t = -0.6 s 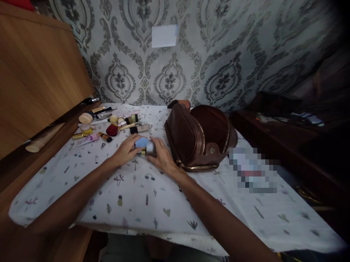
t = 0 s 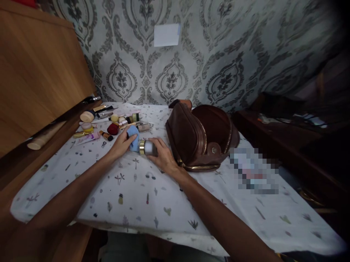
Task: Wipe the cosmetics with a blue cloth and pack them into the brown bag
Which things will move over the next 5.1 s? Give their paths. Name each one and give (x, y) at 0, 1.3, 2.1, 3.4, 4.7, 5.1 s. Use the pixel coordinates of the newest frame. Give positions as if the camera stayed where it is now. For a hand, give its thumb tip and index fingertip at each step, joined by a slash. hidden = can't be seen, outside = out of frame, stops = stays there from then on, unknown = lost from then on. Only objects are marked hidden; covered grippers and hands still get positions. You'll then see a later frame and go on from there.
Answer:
blue cloth: (133, 138) (140, 144) (137, 146) (146, 141) (142, 145) (141, 147)
frosted silver jar with gold lid: (146, 148) (150, 147) (149, 147) (154, 144) (155, 141) (157, 142)
left hand: (137, 135)/(138, 129) (148, 151)/(149, 134) (145, 145)/(144, 141) (148, 147)/(152, 138) (143, 143)/(147, 146) (141, 143)/(148, 141)
right hand: (148, 155)/(146, 140) (144, 154)/(148, 141) (144, 156)/(149, 142) (151, 143)/(152, 142) (162, 134)/(153, 137) (162, 133)/(152, 137)

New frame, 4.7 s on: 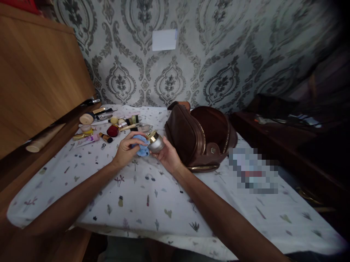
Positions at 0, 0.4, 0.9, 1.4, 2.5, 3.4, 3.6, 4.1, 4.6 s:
blue cloth: (142, 146) (142, 148) (137, 151) (134, 154) (145, 144) (141, 148) (144, 144) (139, 148) (141, 147)
frosted silver jar with gold lid: (155, 142) (156, 143) (152, 145) (150, 143) (148, 151) (151, 145) (148, 148) (146, 147) (147, 150)
left hand: (143, 144)/(147, 146) (141, 144)/(148, 142) (141, 138)/(143, 141) (141, 138)/(134, 148) (149, 151)/(148, 139) (145, 149)/(146, 139) (147, 157)/(148, 137) (146, 154)/(144, 138) (146, 154)/(149, 140)
right hand: (161, 135)/(152, 138) (162, 134)/(152, 138) (158, 139)/(154, 142) (150, 146)/(153, 137) stops

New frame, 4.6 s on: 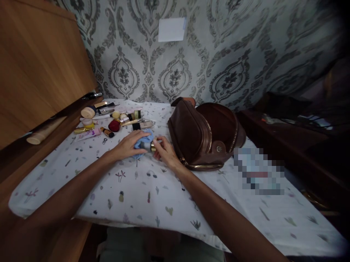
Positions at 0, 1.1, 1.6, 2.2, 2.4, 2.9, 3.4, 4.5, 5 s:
blue cloth: (143, 143) (143, 144) (139, 146) (140, 146) (142, 145) (146, 142) (141, 152) (221, 148) (206, 152)
frosted silver jar with gold lid: (149, 146) (149, 146) (150, 144) (150, 144) (152, 144) (156, 141) (155, 141) (239, 109) (213, 126)
left hand: (148, 150)/(151, 136) (149, 152)/(149, 134) (146, 142)/(146, 136) (148, 150)/(149, 134) (148, 147)/(151, 138) (150, 144)/(148, 129) (151, 139)/(144, 147) (227, 147)/(223, 141) (198, 154)/(219, 158)
right hand: (152, 140)/(153, 141) (152, 140)/(153, 140) (151, 141)/(153, 139) (151, 142)/(153, 137) (152, 140)/(154, 139) (153, 139)/(157, 136) (149, 147)/(154, 132) (239, 111)/(247, 96) (211, 132)/(211, 123)

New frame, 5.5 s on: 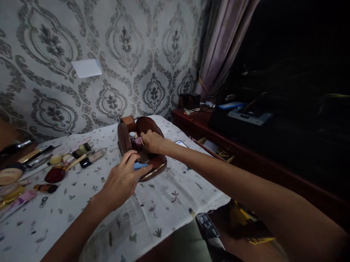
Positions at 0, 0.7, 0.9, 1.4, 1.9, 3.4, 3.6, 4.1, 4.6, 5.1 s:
blue cloth: (140, 166) (140, 168) (140, 167) (141, 167) (140, 167) (141, 167) (141, 167) (141, 167) (142, 166) (131, 169)
left hand: (135, 172)/(150, 166) (132, 174)/(151, 168) (131, 174)/(152, 167) (132, 174)/(151, 167) (133, 173)/(151, 167) (134, 172)/(150, 167) (133, 172)/(151, 166) (133, 172)/(151, 167) (137, 171)/(152, 168) (130, 175)/(142, 171)
right hand: (145, 145)/(142, 139) (143, 158)/(139, 159) (144, 161)/(138, 161) (144, 158)/(140, 160) (132, 143)/(133, 141) (144, 155)/(141, 147) (144, 155)/(140, 146) (149, 152)/(146, 152) (165, 165)/(152, 162) (159, 176)/(145, 169)

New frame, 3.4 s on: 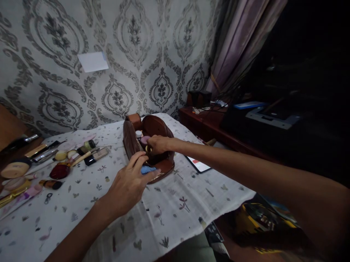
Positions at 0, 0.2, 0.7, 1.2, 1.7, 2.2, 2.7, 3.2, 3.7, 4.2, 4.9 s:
blue cloth: (148, 170) (148, 170) (148, 170) (148, 169) (137, 172) (69, 166) (64, 171) (71, 171) (40, 180) (26, 176) (26, 165)
round beige powder jar with dark band: (16, 170) (16, 170) (16, 170) (16, 170) (16, 170) (16, 170) (16, 170) (16, 170) (8, 172) hidden hidden
left hand: (140, 175)/(158, 170) (139, 175)/(159, 170) (139, 175)/(158, 170) (143, 174)/(160, 172) (136, 179)/(148, 175) (71, 172)/(80, 160) (62, 170)/(66, 166) (70, 169)/(74, 164) (23, 166)/(29, 161) (20, 160)/(18, 160) (33, 164)/(19, 159)
right hand: (150, 156)/(147, 147) (151, 156)/(146, 146) (156, 153)/(153, 154) (174, 169)/(159, 165) (167, 181)/(152, 172) (149, 190)/(140, 185) (98, 203)/(89, 207) (99, 194)/(96, 198) (100, 195)/(96, 198) (101, 195)/(96, 197) (103, 197)/(96, 197)

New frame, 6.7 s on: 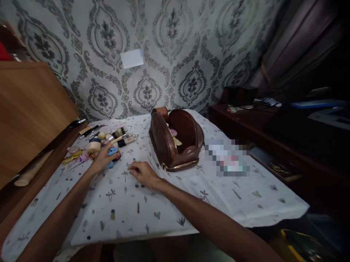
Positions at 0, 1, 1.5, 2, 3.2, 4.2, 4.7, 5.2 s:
blue cloth: (111, 156) (120, 165) (119, 165) (126, 161) (124, 165) (120, 171) stops
red jar with gold lid: (116, 156) (133, 164) (134, 163) (134, 166) (134, 165) (132, 170) stops
left hand: (120, 153)/(116, 151) (123, 166)/(124, 151) (118, 169)/(123, 163) (126, 162)/(127, 159) (121, 165)/(128, 160) (123, 165)/(119, 169) (116, 169)/(127, 164) (116, 167)/(128, 160)
right hand: (132, 172)/(127, 172) (129, 171)/(130, 160) (130, 171)/(131, 160) (130, 173)/(128, 161) (131, 173)/(130, 160) (132, 174)/(125, 164) stops

